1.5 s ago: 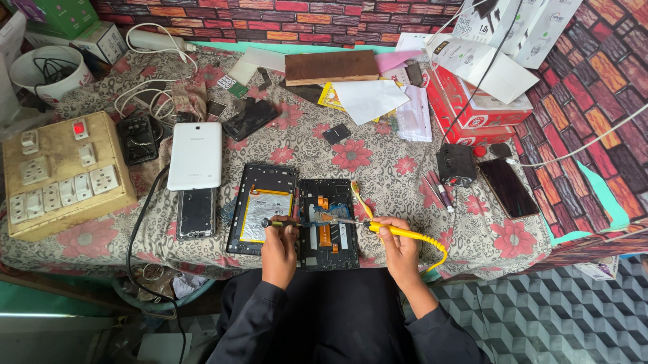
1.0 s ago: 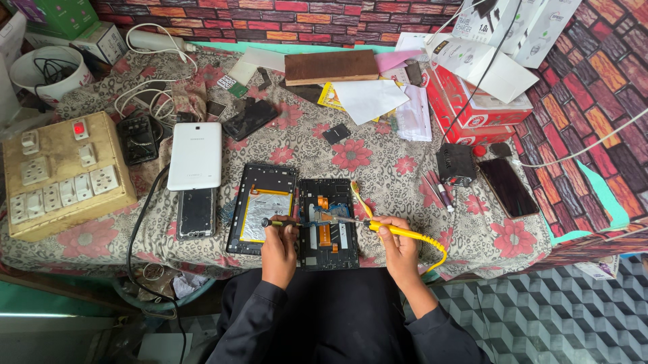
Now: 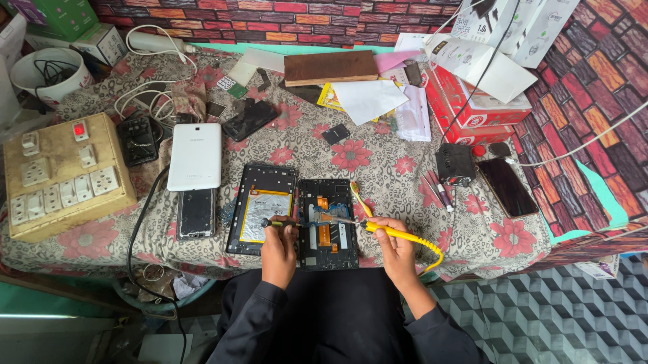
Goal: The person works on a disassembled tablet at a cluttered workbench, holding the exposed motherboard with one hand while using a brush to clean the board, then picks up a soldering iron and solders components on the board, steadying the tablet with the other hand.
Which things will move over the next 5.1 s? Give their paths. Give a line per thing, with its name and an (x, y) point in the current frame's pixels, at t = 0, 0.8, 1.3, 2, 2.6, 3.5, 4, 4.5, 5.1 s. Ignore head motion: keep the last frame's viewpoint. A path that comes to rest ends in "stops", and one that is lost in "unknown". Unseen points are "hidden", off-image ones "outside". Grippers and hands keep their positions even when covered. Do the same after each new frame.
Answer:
yellow soldering iron: (383, 230) (376, 233) (373, 233) (376, 232) (378, 231) (388, 229) (393, 228) (396, 228) (388, 227)

